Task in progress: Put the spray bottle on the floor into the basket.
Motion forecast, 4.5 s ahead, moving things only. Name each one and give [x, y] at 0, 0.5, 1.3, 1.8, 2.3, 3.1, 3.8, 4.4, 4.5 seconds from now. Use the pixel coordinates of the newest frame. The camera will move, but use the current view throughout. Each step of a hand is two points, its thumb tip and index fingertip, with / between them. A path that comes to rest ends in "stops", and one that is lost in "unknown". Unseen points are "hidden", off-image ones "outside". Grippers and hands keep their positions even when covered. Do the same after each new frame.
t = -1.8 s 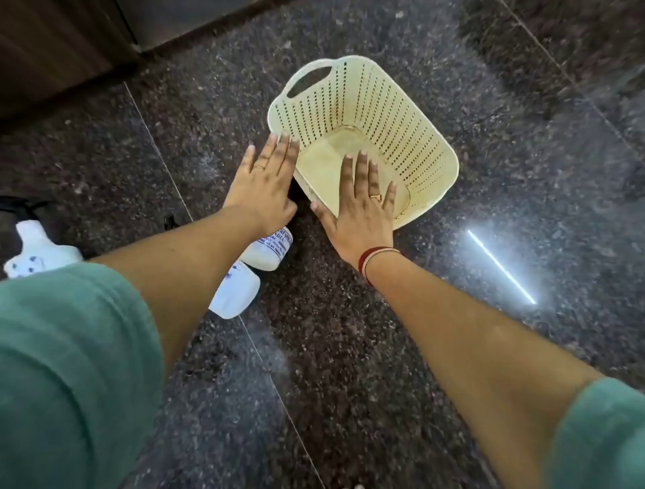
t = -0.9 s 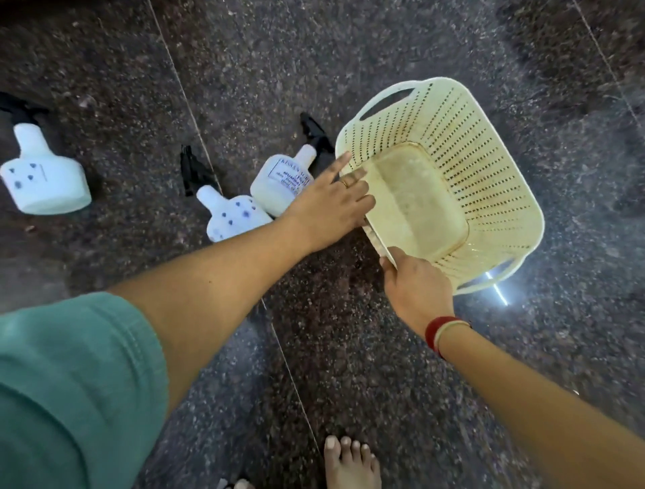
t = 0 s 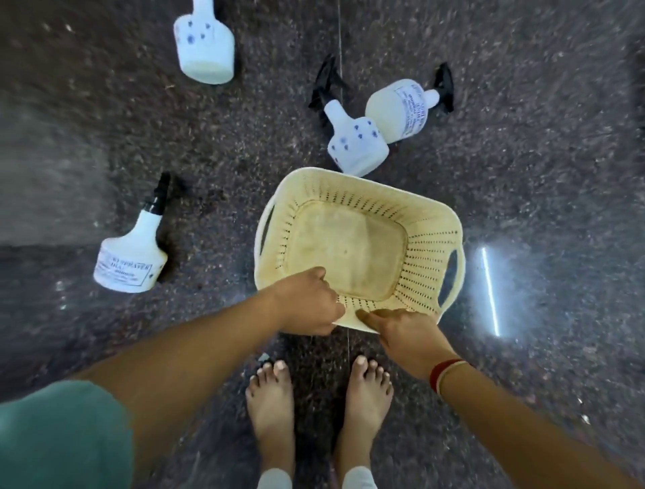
cream plastic basket: [358, 249] [288, 224] [271, 224] stops
white spray bottle with black trigger: [134, 254] [134, 254] [134, 254] [116, 252] [88, 209] [250, 245] [232, 271] [233, 258] [233, 256]
left hand: [336, 320]/[324, 306] [281, 302]/[267, 288] [160, 239]/[91, 196] [149, 233]/[124, 232] [258, 366]/[257, 358] [286, 391]/[286, 394] [228, 289]/[222, 270] [230, 275]/[230, 242] [230, 272]/[226, 241]
right hand: [375, 324]/[352, 299] [321, 295]/[298, 281] [230, 245]/[226, 197] [222, 249]/[216, 200] [164, 248]/[165, 184] [223, 287]/[222, 218] [279, 245]/[271, 177] [270, 209]/[265, 169] [260, 184]/[253, 153]

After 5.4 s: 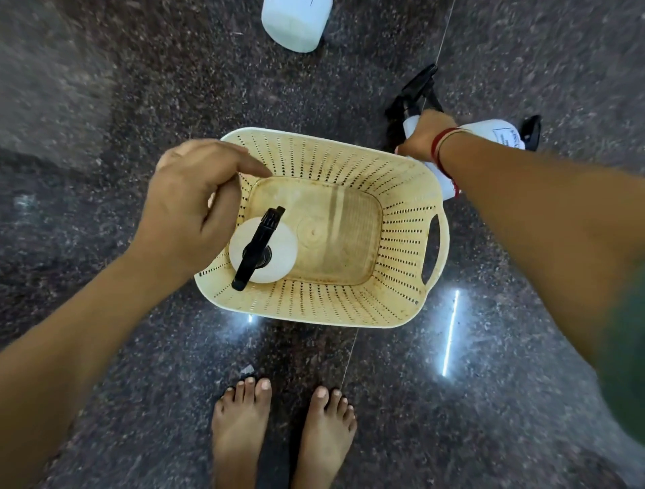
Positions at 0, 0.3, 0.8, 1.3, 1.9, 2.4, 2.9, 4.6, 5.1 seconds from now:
white spray bottle with black trigger: [263, 249] [263, 249] [277, 258] [272, 268] [272, 267] [274, 269] [254, 263] stops
white spray bottle with blue dots: [425, 146] [425, 148] [407, 136] [320, 195] [298, 197] [300, 201] stops
white spray bottle with printed label: [496, 136] [496, 136] [496, 136] [496, 136] [496, 136] [496, 136] [496, 136] [369, 232] [341, 267]
left hand: [227, 174]/[263, 168] [304, 215]/[302, 185] [284, 236]/[277, 191] [264, 235]/[267, 214] [263, 230]/[264, 213] [269, 234]/[268, 212] [368, 205]/[326, 118] [378, 234]/[370, 204] unknown
right hand: [401, 147]/[415, 138] [405, 144]/[423, 128] [385, 101]/[448, 51] [312, 195]/[325, 189] [297, 206]/[300, 178] [297, 210]/[301, 178] [491, 148]/[531, 121] [389, 299]/[372, 265] [332, 274]/[346, 231]

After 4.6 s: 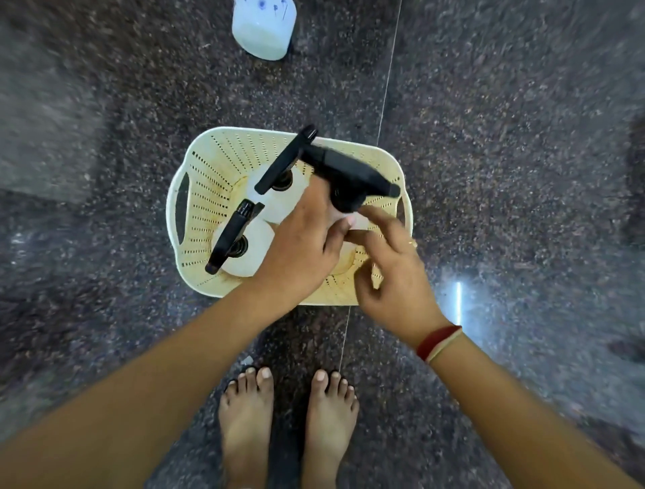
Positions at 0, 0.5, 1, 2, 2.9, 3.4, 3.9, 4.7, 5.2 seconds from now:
white spray bottle with printed label: [343, 210] [320, 245] [318, 252] [313, 244] [325, 246] [328, 259] stops
white spray bottle with blue dots: [264, 25] [264, 25] [264, 25] [264, 25] [264, 25] [264, 25] [256, 7] [367, 16] [425, 141]
right hand: [365, 265]/[345, 235] [307, 244]/[316, 205] [322, 227]/[335, 228] [314, 245]/[314, 255] [339, 196]/[383, 194] [242, 19]/outside [224, 10]/[286, 9] [337, 124]/[399, 26] [397, 190]/[459, 104]

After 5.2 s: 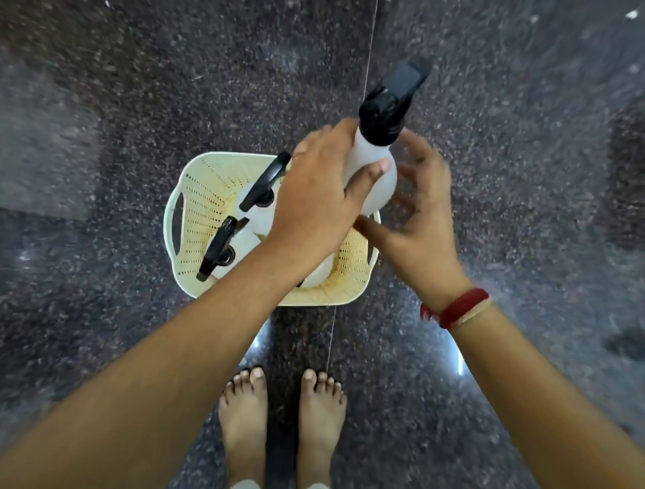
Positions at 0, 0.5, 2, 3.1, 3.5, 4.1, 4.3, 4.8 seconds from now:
white spray bottle with printed label: [317, 270] hidden [301, 256] [288, 263] stops
white spray bottle with blue dots: [371, 166] [365, 217] [314, 218] [308, 213] stops
left hand: [384, 154]/[368, 131] [370, 208]/[364, 190] [311, 264]/[294, 260] [314, 280]/[279, 248] [237, 247]/[199, 243] [234, 251]/[220, 247] [241, 250]/[217, 248] [233, 240]/[212, 245]
right hand: [353, 205]/[397, 136] [378, 150]/[394, 146] [334, 224]/[324, 198] [327, 177]/[375, 177] [243, 168]/[281, 136] [254, 176]/[272, 170] [255, 175]/[268, 177] [238, 168]/[255, 175]

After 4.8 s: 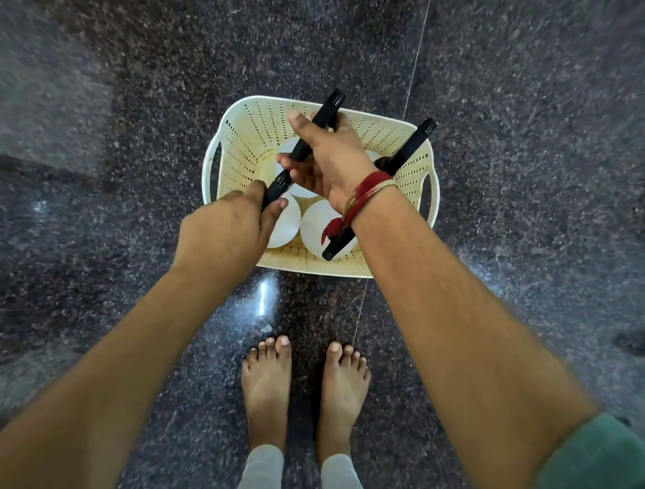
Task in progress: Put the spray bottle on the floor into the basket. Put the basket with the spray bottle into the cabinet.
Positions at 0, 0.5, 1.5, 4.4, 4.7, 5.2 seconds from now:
cream plastic basket: [321, 188] [321, 188] [321, 188] [331, 204] [388, 100] outside
white spray bottle with blue dots: [302, 164] [302, 167] [311, 164] outside stops
white spray bottle with blue dots: [385, 166] [385, 166] [365, 175] outside stops
left hand: [280, 197]/[253, 202] [279, 202]/[250, 201] [318, 125]/[303, 121] [207, 229]/[217, 215] [169, 157]/[191, 154] outside
right hand: [290, 113]/[306, 124] [296, 110]/[314, 130] [388, 141]/[394, 145] [432, 237]/[430, 234] [567, 155]/[582, 147] outside

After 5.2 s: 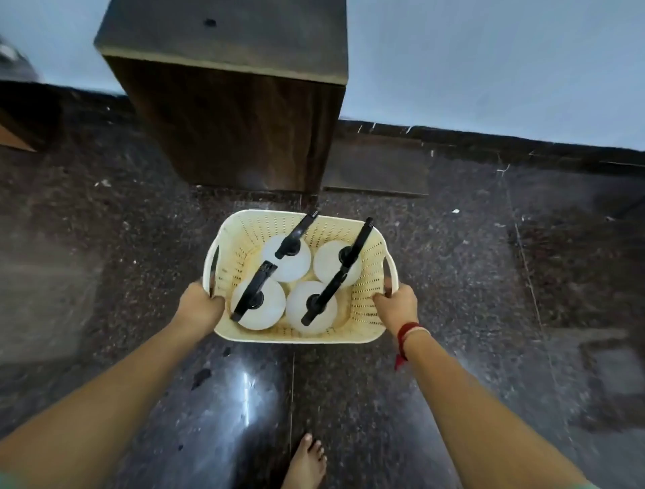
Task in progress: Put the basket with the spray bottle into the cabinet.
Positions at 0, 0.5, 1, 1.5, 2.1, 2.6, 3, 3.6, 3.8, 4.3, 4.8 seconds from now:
cream plastic basket: [300, 277] [376, 225] [402, 184] [431, 233] [431, 242] [402, 211] [325, 197] [259, 194] [243, 173] [244, 160] [240, 140]
dark wooden cabinet door: [242, 126] [242, 126] [242, 126] [239, 114] [247, 120] [199, 147] [170, 161] [100, 174] stops
left hand: [214, 298]/[222, 286] [297, 214]/[301, 210] [339, 161]/[334, 175] [338, 123]/[348, 97] [350, 126]/[346, 125] [293, 215]/[285, 202] [220, 238]/[216, 220] [162, 177]/[158, 179] [182, 175]/[185, 170] [186, 170]/[189, 162] [184, 149]/[189, 144]
right hand: [377, 297]/[372, 291] [427, 268]/[426, 254] [452, 224]/[449, 208] [482, 254]/[480, 248] [479, 269]/[478, 263] [448, 237]/[447, 230] [378, 213]/[374, 203] [315, 205]/[309, 196] [307, 198]/[303, 191] [299, 184]/[293, 174] [284, 154]/[286, 154]

